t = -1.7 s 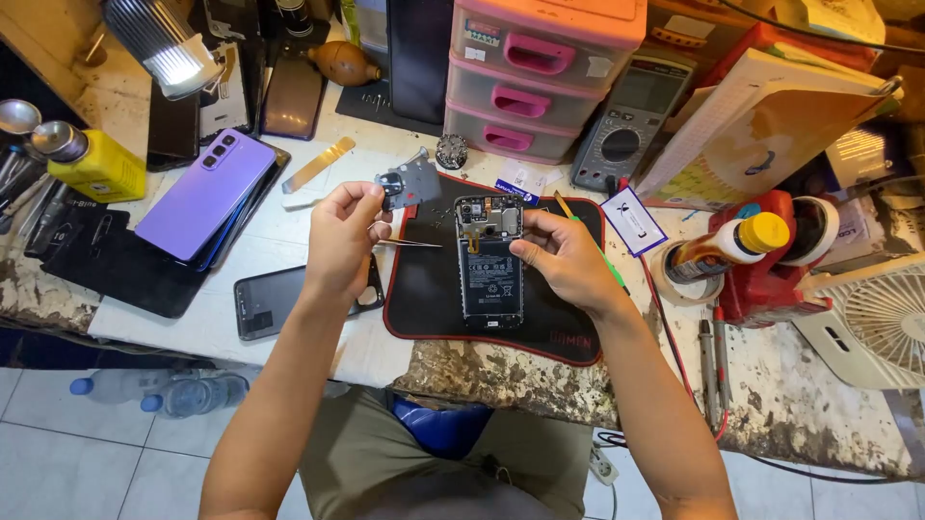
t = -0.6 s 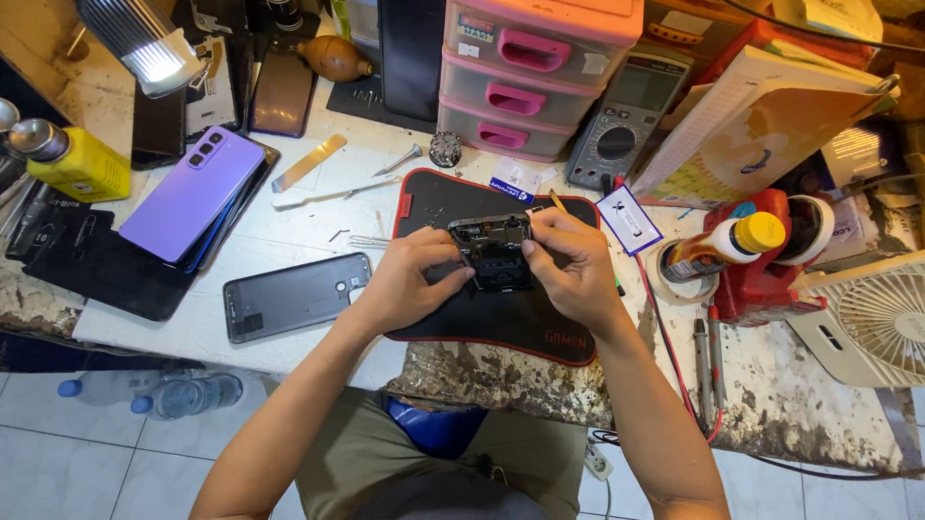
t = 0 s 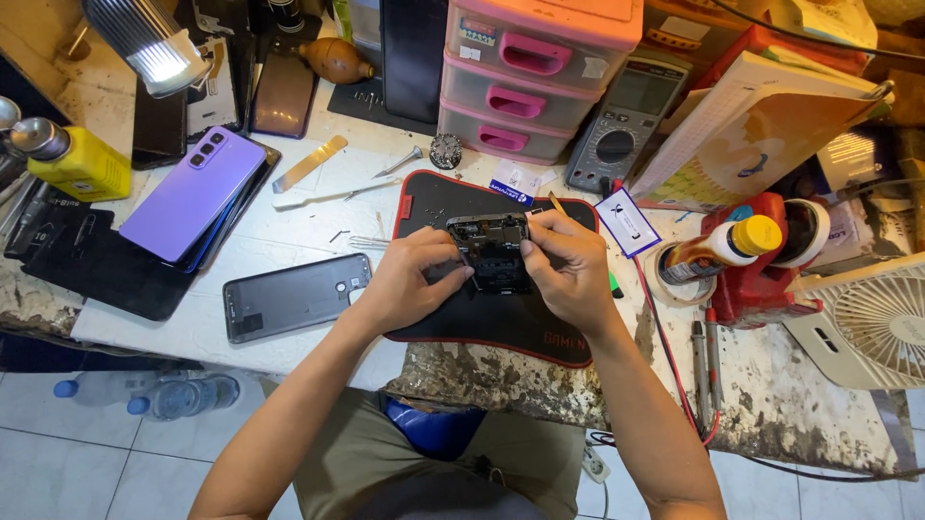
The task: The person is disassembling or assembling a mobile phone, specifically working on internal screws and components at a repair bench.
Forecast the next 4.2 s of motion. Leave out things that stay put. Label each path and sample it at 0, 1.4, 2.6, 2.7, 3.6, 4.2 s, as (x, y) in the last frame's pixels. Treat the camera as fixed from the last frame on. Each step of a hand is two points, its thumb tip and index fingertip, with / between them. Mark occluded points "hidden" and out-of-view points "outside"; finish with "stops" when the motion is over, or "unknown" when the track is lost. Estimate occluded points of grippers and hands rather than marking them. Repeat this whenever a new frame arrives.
black motherboard cover plate: hidden (462, 190) (474, 203) (474, 202) (486, 209) (482, 218)
left hand: (466, 273)/(459, 274) (438, 213)/(433, 189) (445, 220)/(440, 208) (444, 218)/(440, 207) (454, 221)/(453, 203) (460, 220)/(468, 214)
right hand: (523, 239)/(508, 234) (498, 246)/(495, 208) (511, 241)/(506, 197) (513, 241)/(508, 196) (520, 217)/(519, 205) (500, 221)/(502, 209)

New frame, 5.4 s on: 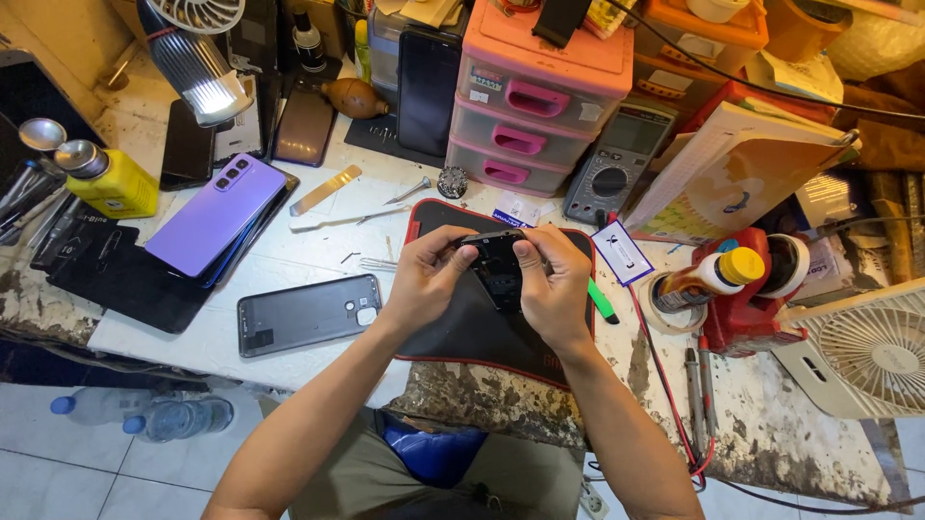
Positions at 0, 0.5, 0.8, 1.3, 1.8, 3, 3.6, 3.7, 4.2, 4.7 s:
opened phone with exposed battery: (500, 267) (495, 265) (493, 273) (495, 293) (494, 296) (511, 314) (513, 306) (511, 301) (501, 258) (488, 294)
black motherboard cover plate: (494, 246) (487, 242) (482, 234) (482, 239) (482, 244) (502, 259) (507, 259) (505, 258) (494, 235) (463, 282)
left hand: (475, 242)/(484, 240) (465, 235)/(475, 231) (459, 231)/(468, 228) (460, 229)/(470, 234) (464, 236)/(470, 239) (471, 244)/(490, 252) (487, 277)/(497, 261) (486, 276)/(496, 260) (464, 241)/(476, 228) (398, 202)/(410, 197)
right hand: (522, 238)/(507, 246) (519, 238)/(504, 254) (509, 240)/(487, 251) (508, 247)/(486, 247) (498, 251)/(493, 272) (525, 239)/(523, 267) (533, 233)/(526, 270) (534, 232)/(519, 268) (480, 300)/(519, 217) (489, 334)/(482, 262)

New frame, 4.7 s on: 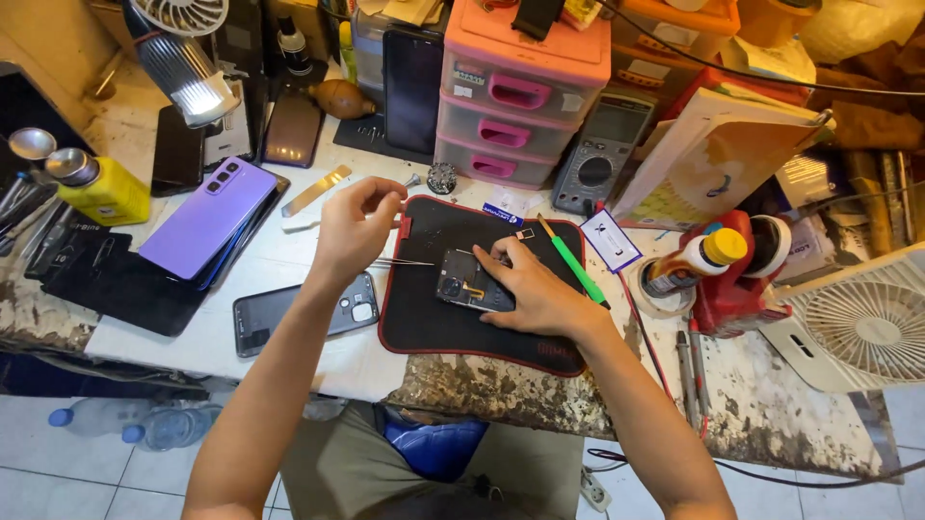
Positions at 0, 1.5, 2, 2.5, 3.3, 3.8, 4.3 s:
opened phone with exposed battery: (483, 286) (504, 293) stops
black motherboard cover plate: (458, 276) (474, 286) stops
silver precision screwdriver: (409, 182) hidden (381, 166) (475, 182) (472, 213) (490, 209) (492, 207)
left hand: (391, 199)/(402, 193) (321, 189)/(324, 187) (313, 219)/(305, 192) (451, 213)/(448, 210) (434, 232)/(435, 227) (449, 223)/(450, 216) (448, 221)/(452, 217)
right hand: (485, 325)/(476, 255) (376, 201)/(374, 200) (407, 167)/(410, 169) (457, 187)/(477, 164) (470, 211)/(485, 204) (484, 202)/(509, 202) (490, 199)/(513, 201)

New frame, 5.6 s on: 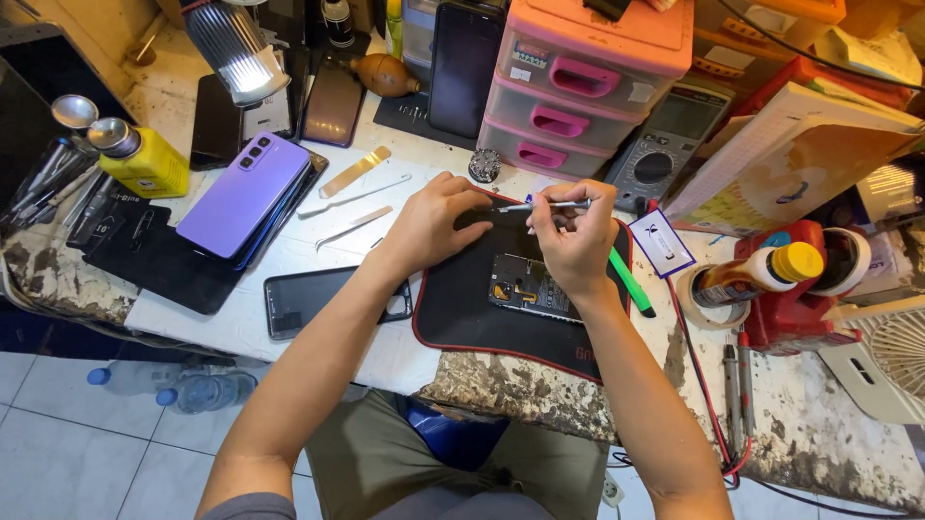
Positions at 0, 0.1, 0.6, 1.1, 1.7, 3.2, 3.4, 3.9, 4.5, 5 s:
silver precision screwdriver: (546, 205) (547, 205) (544, 206) (541, 208) (541, 214) (516, 240) (518, 237) (515, 241) (544, 227) (543, 229)
left hand: (487, 225)/(487, 203) (488, 219)/(490, 204) (489, 216)/(486, 212) (488, 216)/(487, 215) (504, 238)/(503, 228) (475, 221)/(475, 215) (480, 219)/(477, 215) (488, 210)/(487, 213) (497, 225)/(501, 230) (500, 225)/(504, 231)
right hand: (541, 195)/(568, 196) (540, 195)/(564, 197) (536, 197)/(558, 197) (532, 200)/(554, 200) (528, 212)/(554, 177) (492, 250)/(514, 219) (504, 249)/(513, 225) (497, 257)/(504, 223) (529, 227)/(561, 214) (529, 227)/(558, 213)

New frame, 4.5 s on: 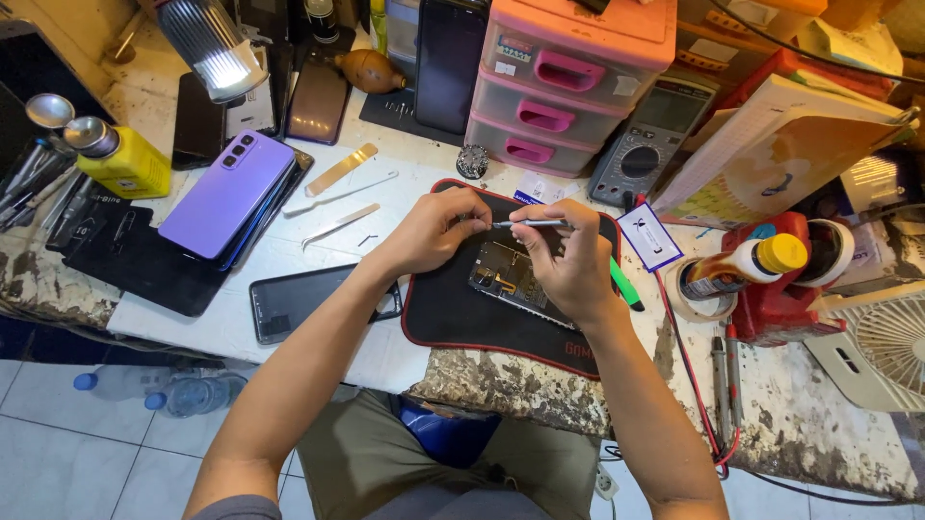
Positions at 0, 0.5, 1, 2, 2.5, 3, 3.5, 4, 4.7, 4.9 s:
silver precision screwdriver: (530, 222) (529, 224) (532, 222) (511, 217) (499, 217) (501, 220) (497, 203) (507, 207) (485, 218) (484, 218)
left hand: (484, 222)/(488, 227) (487, 222)/(492, 227) (486, 223)/(492, 227) (439, 181)/(453, 179) (465, 279)/(475, 226) (470, 286)/(470, 252) (476, 285)/(477, 246) (436, 213)/(447, 204) (449, 234)/(450, 230) (449, 235)/(450, 231)
right hand: (516, 223)/(546, 210) (515, 223)/(544, 208) (519, 224)/(549, 205) (498, 227)/(508, 202) (483, 233)/(493, 198) (483, 222)/(498, 205) (486, 220)/(490, 195) (490, 214)/(510, 197) (475, 226)/(485, 211) (474, 225)/(482, 211)

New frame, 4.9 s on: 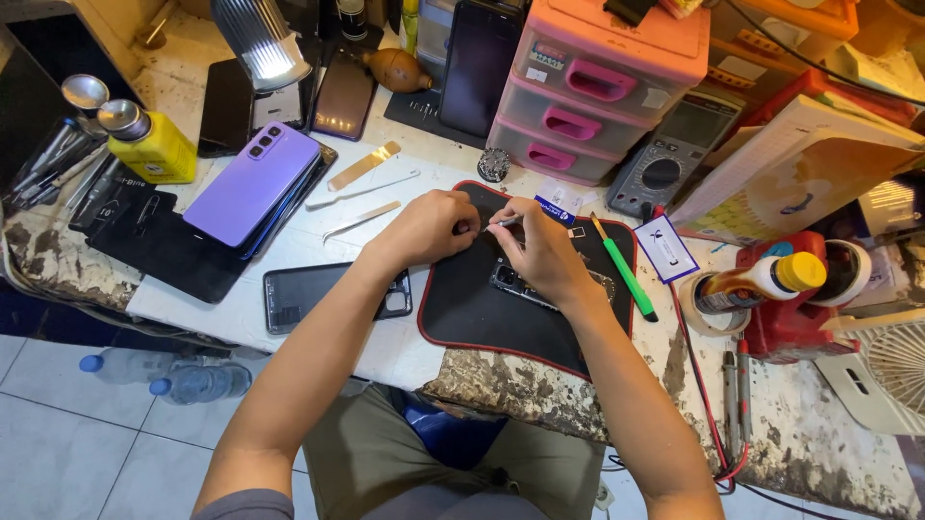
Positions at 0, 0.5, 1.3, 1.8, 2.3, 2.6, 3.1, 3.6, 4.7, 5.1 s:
silver precision screwdriver: (507, 221) (530, 222) (583, 208) (567, 224) (554, 232) (553, 231) (558, 226) (552, 226) (508, 203) (510, 207)
left hand: (469, 236)/(470, 232) (490, 230)/(495, 224) (519, 222)/(521, 214) (502, 222)/(504, 221) (498, 229)/(505, 227) (482, 244)/(506, 260) (486, 244)/(506, 262) (485, 243)/(506, 260) (473, 228)/(473, 219) (476, 225)/(479, 213)
right hand: (496, 228)/(505, 214) (515, 222)/(537, 212) (564, 206)/(607, 191) (549, 233)/(562, 213) (535, 223)/(560, 205) (533, 229)/(554, 217) (537, 238)/(557, 212) (543, 234)/(554, 219) (495, 208)/(508, 197) (498, 212)/(506, 201)

